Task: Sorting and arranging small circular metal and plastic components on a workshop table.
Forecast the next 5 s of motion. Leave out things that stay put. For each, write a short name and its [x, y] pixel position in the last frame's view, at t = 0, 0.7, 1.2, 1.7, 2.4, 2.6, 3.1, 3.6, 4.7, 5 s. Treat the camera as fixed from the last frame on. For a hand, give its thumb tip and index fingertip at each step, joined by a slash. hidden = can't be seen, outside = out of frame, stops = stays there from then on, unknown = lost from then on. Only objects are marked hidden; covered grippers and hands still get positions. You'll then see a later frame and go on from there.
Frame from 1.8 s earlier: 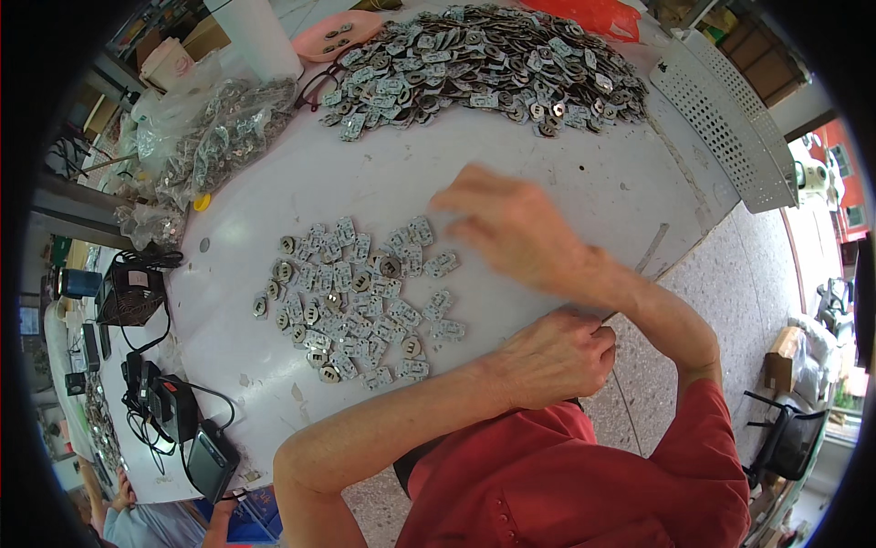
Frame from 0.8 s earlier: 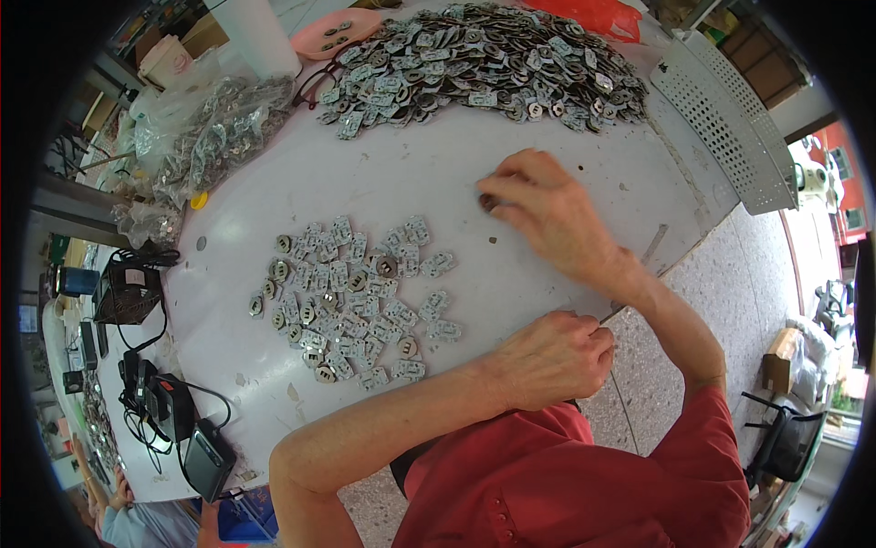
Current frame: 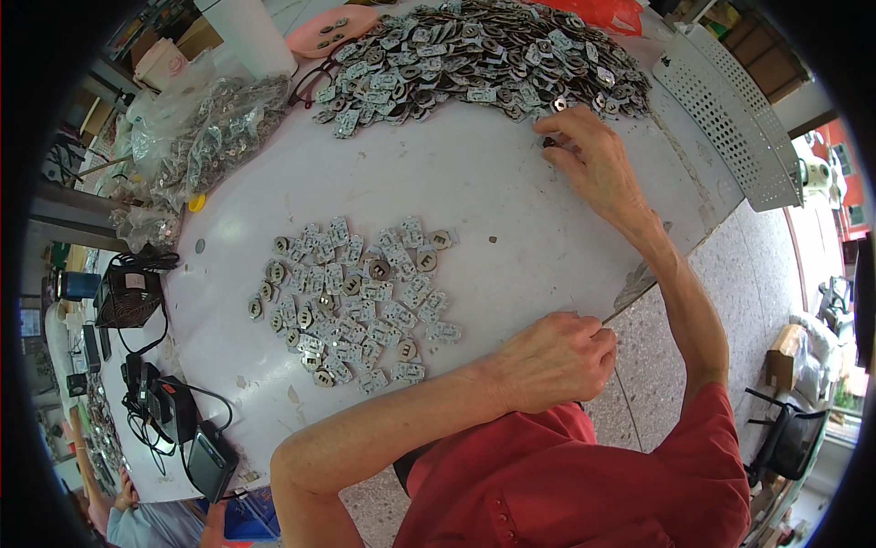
metal snap clasp on grey plate: [550, 142] [547, 161] [462, 296] stops
metal snap clasp on grey plate: hidden [533, 147] [447, 231] stops
metal snap clasp on grey plate: hidden hidden hidden [543, 129] [547, 135] [562, 156] [497, 295] stops
metal snap clasp on grey plate: hidden hidden hidden hidden [531, 111] [548, 136] [481, 220] stops
metal snap clasp on grey plate: hidden hidden hidden [507, 143] [507, 143] [507, 143] [507, 143] [513, 206] [501, 261] [501, 261]
metal snap clasp on grey plate: hidden hidden hidden [505, 125] [505, 125] [505, 125] [506, 152] [506, 186] [486, 263] [486, 263]
metal snap clasp on grey plate: hidden hidden hidden [487, 118] [487, 118] [487, 118] [487, 118] [487, 118] [472, 185] [451, 213]
metal snap clasp on grey plate: hidden hidden hidden hidden hidden hidden hidden hidden [474, 165] [461, 192]
right hand: [547, 155]/[536, 126] [549, 174]/[537, 146] [485, 226]/[460, 195] [554, 154]/[548, 126] [546, 145]/[535, 120] [560, 170]/[554, 144] [514, 160]/[506, 134] [524, 219]/[516, 191] [482, 205]/[469, 175] [478, 176]/[464, 142]

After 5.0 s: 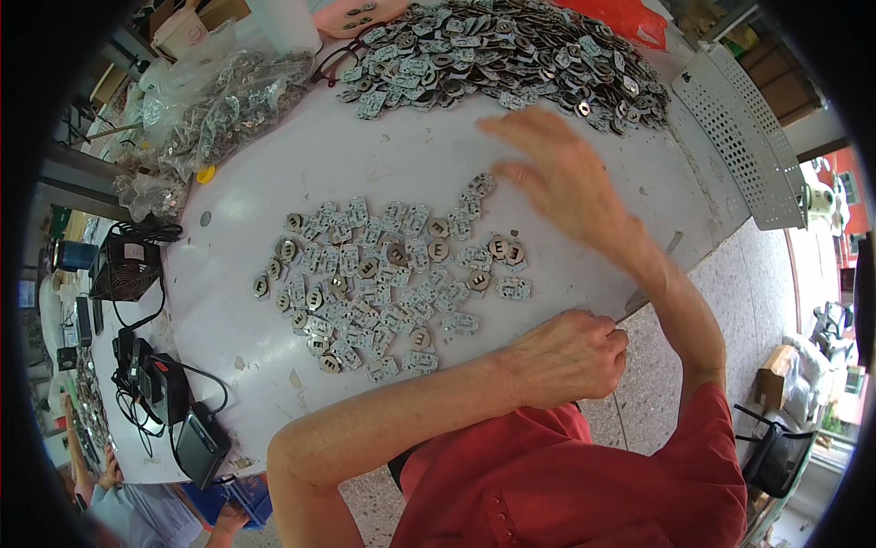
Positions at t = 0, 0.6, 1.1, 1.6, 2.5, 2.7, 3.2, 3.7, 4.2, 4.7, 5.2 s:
metal snap clasp on grey plate: [512, 101] [518, 143] [497, 175] [472, 215] stops
metal snap clasp on grey plate: hidden [537, 133] [503, 161] [463, 195] stops
metal snap clasp on grey plate: hidden hidden hidden [579, 131] [598, 162] [595, 160] [526, 228] [517, 249] stops
metal snap clasp on grey plate: hidden hidden hidden hidden [621, 170] [620, 170] [555, 231] [551, 248] stops
metal snap clasp on grey plate: hidden hidden hidden hidden [551, 144] [551, 144] [551, 144] [568, 148] [550, 178] [514, 221] [514, 221]
metal snap clasp on grey plate: hidden hidden hidden [562, 124] [566, 138] [566, 138] [566, 138] [584, 152] [569, 182] [543, 225] [543, 225]
metal snap clasp on grey plate: hidden hidden hidden [550, 117] [545, 124] [545, 124] [545, 124] [545, 124] [545, 124] [545, 124] [537, 146]
right hand: [501, 169]/[490, 135] [538, 150]/[532, 124] [445, 251]/[442, 197] [573, 143]/[569, 113] [609, 181]/[602, 151] [608, 183]/[600, 153] [553, 240]/[536, 210] [585, 164]/[577, 140] [568, 196]/[555, 171] [567, 144]/[559, 120] [549, 169]/[534, 140]

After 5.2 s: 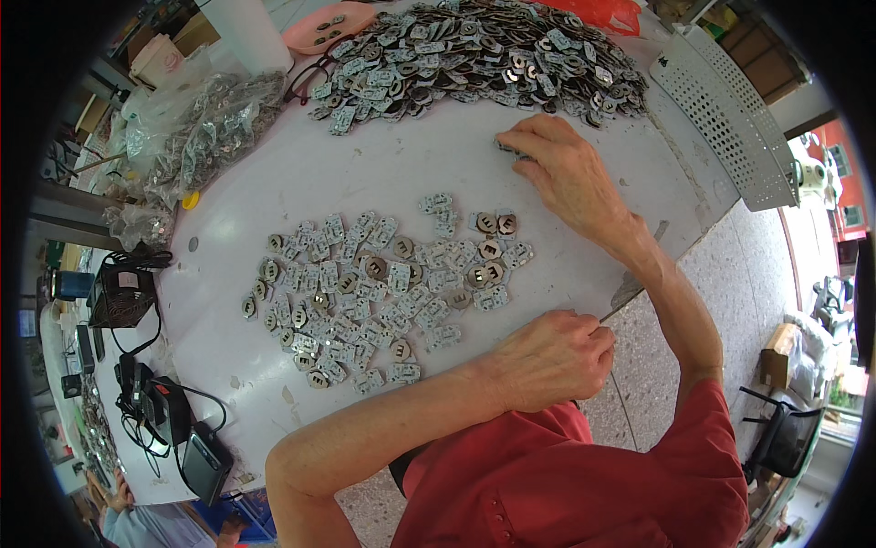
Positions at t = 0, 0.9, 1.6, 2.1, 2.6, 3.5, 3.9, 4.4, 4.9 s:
metal snap clasp on grey plate: [509, 147] [473, 210] [473, 210] hidden hidden hidden hidden hidden hidden
metal snap clasp on grey plate: [524, 156] [500, 210] [500, 210] [500, 210] [500, 210] hidden hidden hidden hidden
metal snap clasp on grey plate: hidden [572, 123] [561, 155] [506, 212] [506, 212] hidden hidden hidden hidden
metal snap clasp on grey plate: hidden [544, 117] [544, 117] [544, 117] [545, 154] [519, 231] stops
metal snap clasp on grey plate: hidden hidden hidden hidden [561, 135] [478, 200] stops
metal snap clasp on grey plate: hidden hidden hidden hidden hidden [552, 112] [570, 138] [568, 148] [512, 200]
left hand: [572, 368]/[580, 354] [574, 371]/[590, 348] stops
right hand: [524, 168]/[505, 141] [578, 137]/[567, 117] [563, 176]/[556, 143] [504, 194]/[500, 147] [561, 171]/[563, 136] [561, 135]/[549, 108] [577, 148]/[569, 124] [578, 164]/[568, 138] [540, 182]/[520, 155]

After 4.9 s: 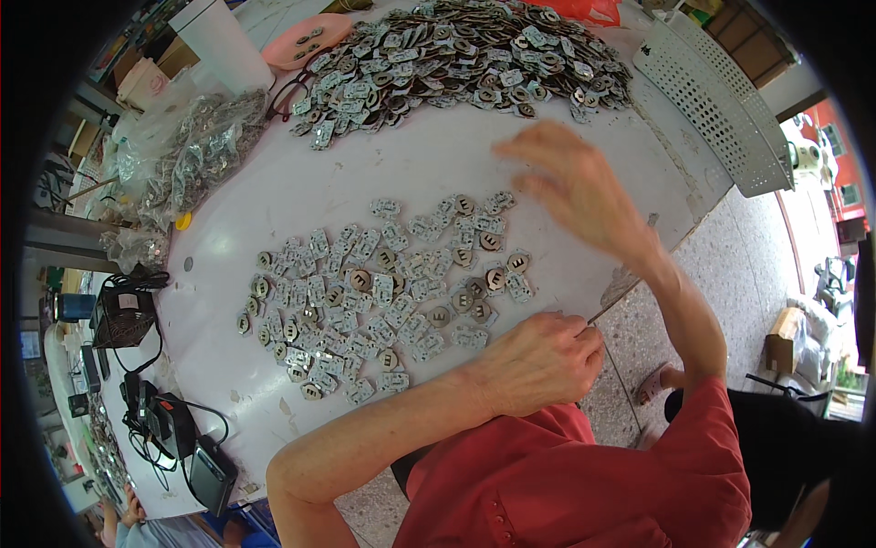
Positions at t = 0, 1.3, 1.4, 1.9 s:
metal snap clasp on grey plate: hidden [548, 140] [549, 140] [558, 155]
right hand: [522, 182]/[499, 156] [552, 148]/[550, 125] [553, 148]/[554, 129] [561, 159]/[567, 145]

